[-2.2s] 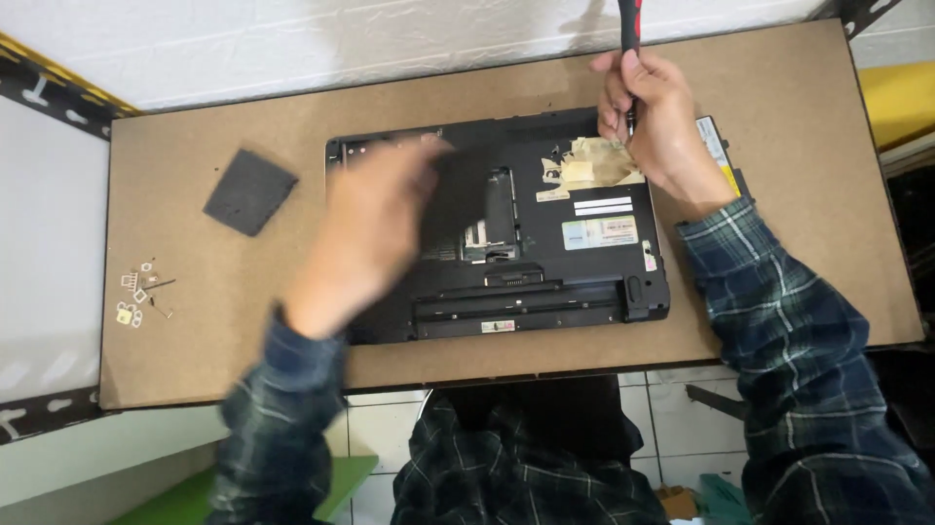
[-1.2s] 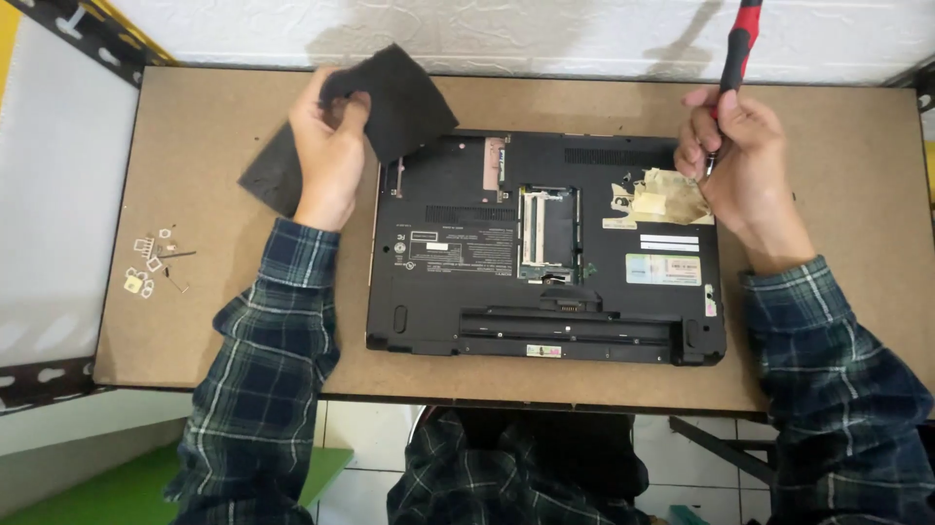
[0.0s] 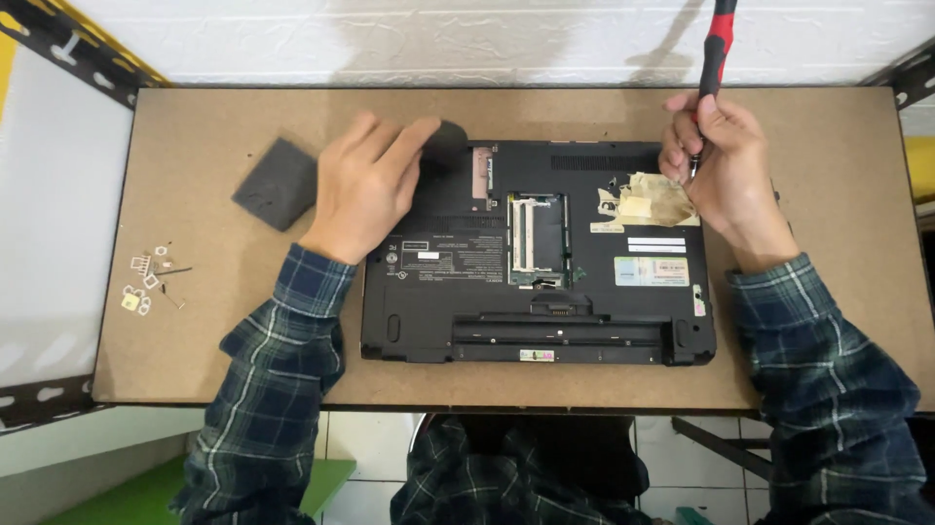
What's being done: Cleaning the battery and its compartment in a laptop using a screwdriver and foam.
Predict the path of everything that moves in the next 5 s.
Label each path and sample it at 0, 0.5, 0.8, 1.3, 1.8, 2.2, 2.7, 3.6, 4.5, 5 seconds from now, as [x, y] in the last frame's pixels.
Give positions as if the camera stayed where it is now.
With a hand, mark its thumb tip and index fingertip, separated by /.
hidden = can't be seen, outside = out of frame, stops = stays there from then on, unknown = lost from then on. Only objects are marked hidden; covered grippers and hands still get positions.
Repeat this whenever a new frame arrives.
black ragged foam sheet: [443, 147] [483, 171] [455, 171] [459, 180] [433, 176] [434, 172] [428, 174] [434, 173] [430, 167] [420, 162]
left hand: [410, 143]/[430, 122] [462, 176]/[472, 180] [435, 159]/[451, 164] [423, 195]/[437, 208] [406, 176]/[440, 177] [434, 175]/[443, 164] [412, 166]/[404, 193] [432, 178]/[438, 192] [437, 178]/[443, 163] [433, 172]/[436, 163]

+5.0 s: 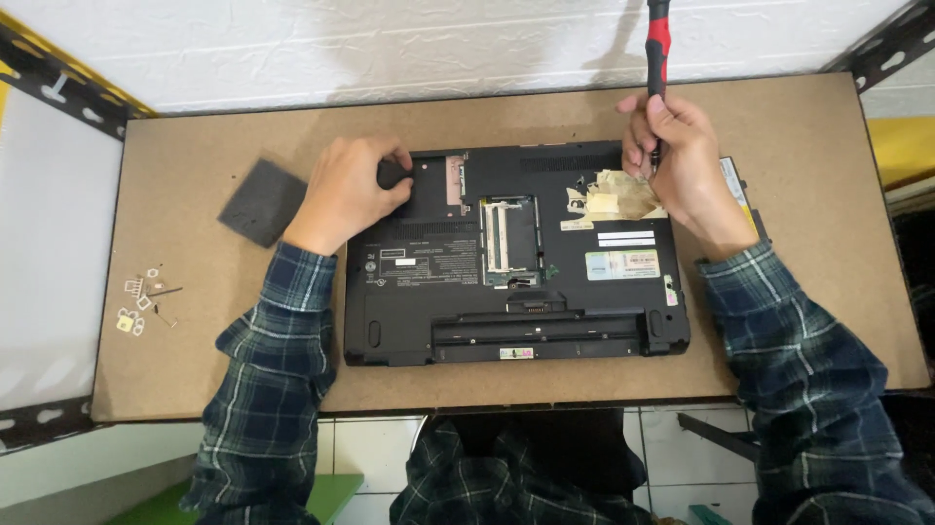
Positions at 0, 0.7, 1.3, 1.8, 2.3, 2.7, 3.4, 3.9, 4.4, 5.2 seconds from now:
black ragged foam sheet: [392, 172] [392, 175] [390, 172] [392, 175] [393, 176] [393, 176] [391, 173] [391, 174] [446, 189] [336, 117]
left hand: [405, 181]/[408, 172] [416, 187]/[407, 175] [407, 180]/[403, 172] [419, 190]/[404, 175] [418, 191]/[406, 174] [416, 185]/[406, 174] [401, 180]/[406, 171] [411, 187]/[406, 173] [448, 193]/[462, 159] [341, 159]/[344, 113]

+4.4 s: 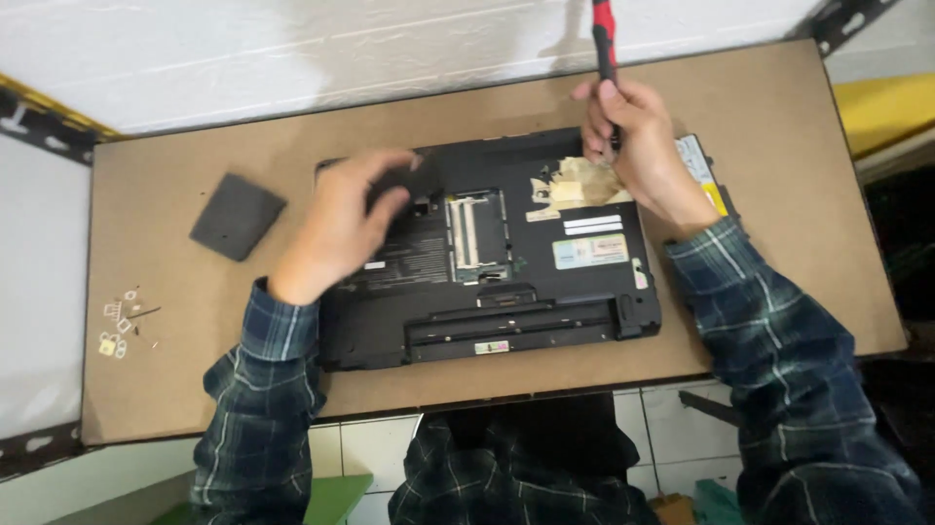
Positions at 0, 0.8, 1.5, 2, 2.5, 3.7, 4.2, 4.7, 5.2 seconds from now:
red and black screwdriver: [608, 70] [603, 69] [571, 123] [623, 103] [705, 253] [626, 334] [654, 348] [637, 343] [476, 249]
black ragged foam sheet: [402, 190] [286, 127] [177, 174] [213, 171] [225, 165] [362, 200] [367, 191] [356, 180] [419, 196]
gray square foam pad: [237, 216] [237, 216] [237, 216] [229, 197] [238, 195] [353, 241] [360, 235] [370, 218] [405, 281]
left hand: [404, 194]/[416, 159] [295, 168]/[293, 122] [143, 190]/[178, 167] [245, 208]/[231, 179] [258, 200]/[237, 182] [375, 238]/[366, 232] [374, 231]/[362, 209] [351, 217]/[374, 194] [397, 270]/[408, 217]
right hand: [601, 87]/[580, 99] [597, 84]/[574, 100] [559, 140]/[568, 135] [626, 120]/[581, 109] [730, 280]/[684, 250] [595, 351]/[606, 289] [628, 316]/[622, 287] [608, 296]/[603, 285] [487, 294]/[474, 240]

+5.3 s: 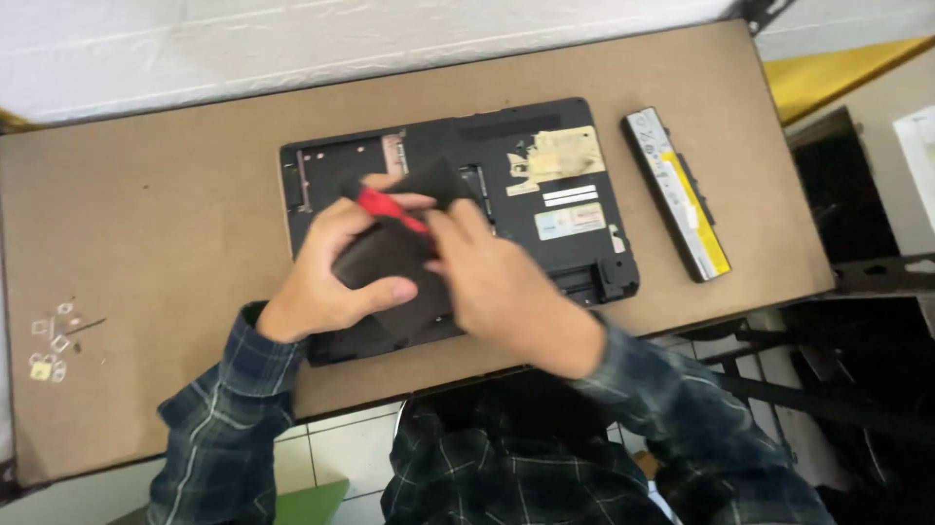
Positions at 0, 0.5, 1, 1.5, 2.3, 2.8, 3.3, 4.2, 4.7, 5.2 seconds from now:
red and black screwdriver: [409, 223] [327, 205] [194, 212] [244, 239] [258, 234] [263, 223] stops
black ragged foam sheet: [435, 187] [355, 172] [204, 200] [215, 208] [238, 210] [179, 202] stops
gray square foam pad: [394, 277] [337, 271] [192, 277] [223, 279] hidden hidden [247, 263] stops
black laptop battery with yellow and white label: [678, 195] [678, 195] [678, 195] [673, 189] [621, 303] [541, 363] [502, 364] [486, 345] [523, 346] [598, 349]
left hand: [418, 292]/[422, 217] [341, 214]/[342, 194] [204, 217]/[197, 226] [258, 219]/[237, 235] [274, 218]/[248, 227] [251, 180]/[224, 177] [426, 363]/[424, 328] [381, 347]/[394, 330] [453, 363]/[438, 309] [553, 397]/[555, 369]
right hand: [431, 264]/[424, 217] [428, 285]/[422, 217] [693, 183]/[722, 152] [677, 228]/[705, 196] [650, 380]/[625, 325] [596, 410]/[554, 346] [550, 395]/[534, 353] [557, 378]/[571, 343] [592, 360]/[610, 349] [512, 378]/[533, 294]

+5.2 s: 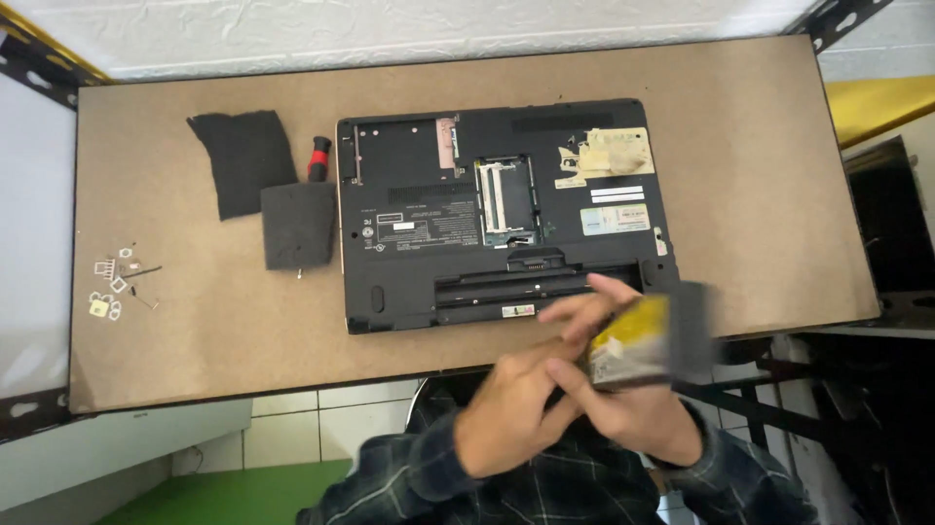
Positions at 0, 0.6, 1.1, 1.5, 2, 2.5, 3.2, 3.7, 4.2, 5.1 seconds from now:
red and black screwdriver: [314, 187] [314, 187] [314, 187] [314, 187] [314, 187] [314, 187] [314, 187] [309, 190] [198, 109] [274, 171]
gray square foam pad: [298, 225] [298, 225] [298, 225] [298, 225] [298, 225] [298, 225] [298, 225] [303, 231] [260, 166] [225, 176]
black laptop battery with yellow and white label: [643, 341] [534, 361] [447, 310] [430, 282] [473, 292] [547, 303] [716, 267] [759, 221] [738, 221] [728, 231]
left hand: [589, 385]/[592, 359] [510, 377]/[513, 343] [359, 309]/[380, 300] [343, 300]/[340, 250] [388, 323]/[383, 284] [479, 348]/[451, 281] [467, 331]/[462, 276] [322, 179]/[294, 195] [171, 86]/[178, 92] [255, 163]/[279, 129]
right hand: [552, 361]/[583, 280] [580, 344]/[555, 308] [686, 255]/[699, 215] [670, 251]/[673, 224] [622, 331]/[620, 274] [615, 336]/[633, 279] [808, 283]/[812, 248] [818, 242]/[825, 243] [767, 257]/[804, 250] [670, 281]/[690, 240]

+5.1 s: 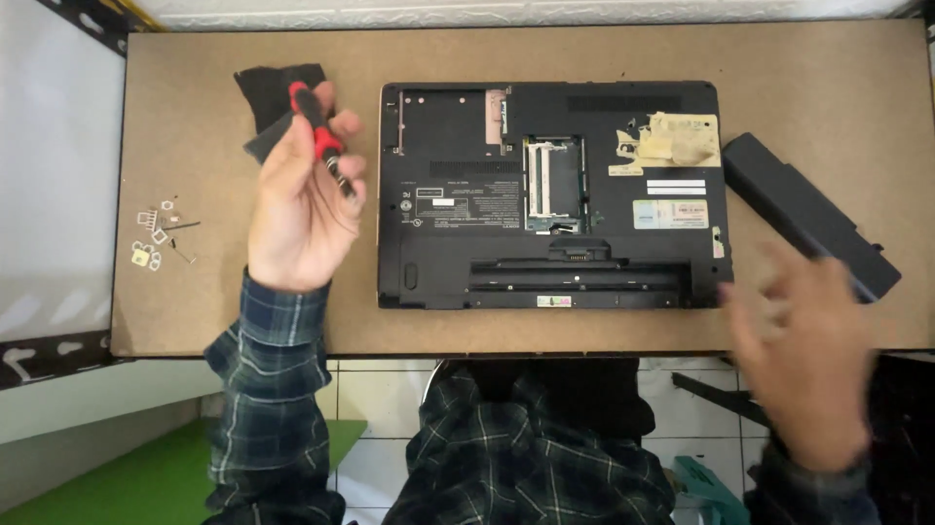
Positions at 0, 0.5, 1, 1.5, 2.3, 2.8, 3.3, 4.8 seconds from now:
red and black screwdriver: [321, 139] [355, 232] [378, 243] [370, 247] [391, 235] [387, 230] [362, 262] [416, 283]
gray square foam pad: [272, 140] [303, 159] stops
left hand: [302, 129]/[330, 93] [380, 238]/[373, 210] [424, 248]/[398, 249] [415, 257]/[386, 218] [404, 246]/[407, 220] [397, 241]/[396, 213] [404, 277]/[367, 235] [460, 303]/[422, 244]
right hand: [729, 291]/[758, 248] [670, 277]/[734, 223] [687, 291]/[737, 225] [688, 293]/[737, 230] [506, 307]/[501, 282] [492, 311]/[500, 279] [693, 147]/[737, 121] [637, 163]/[680, 163]

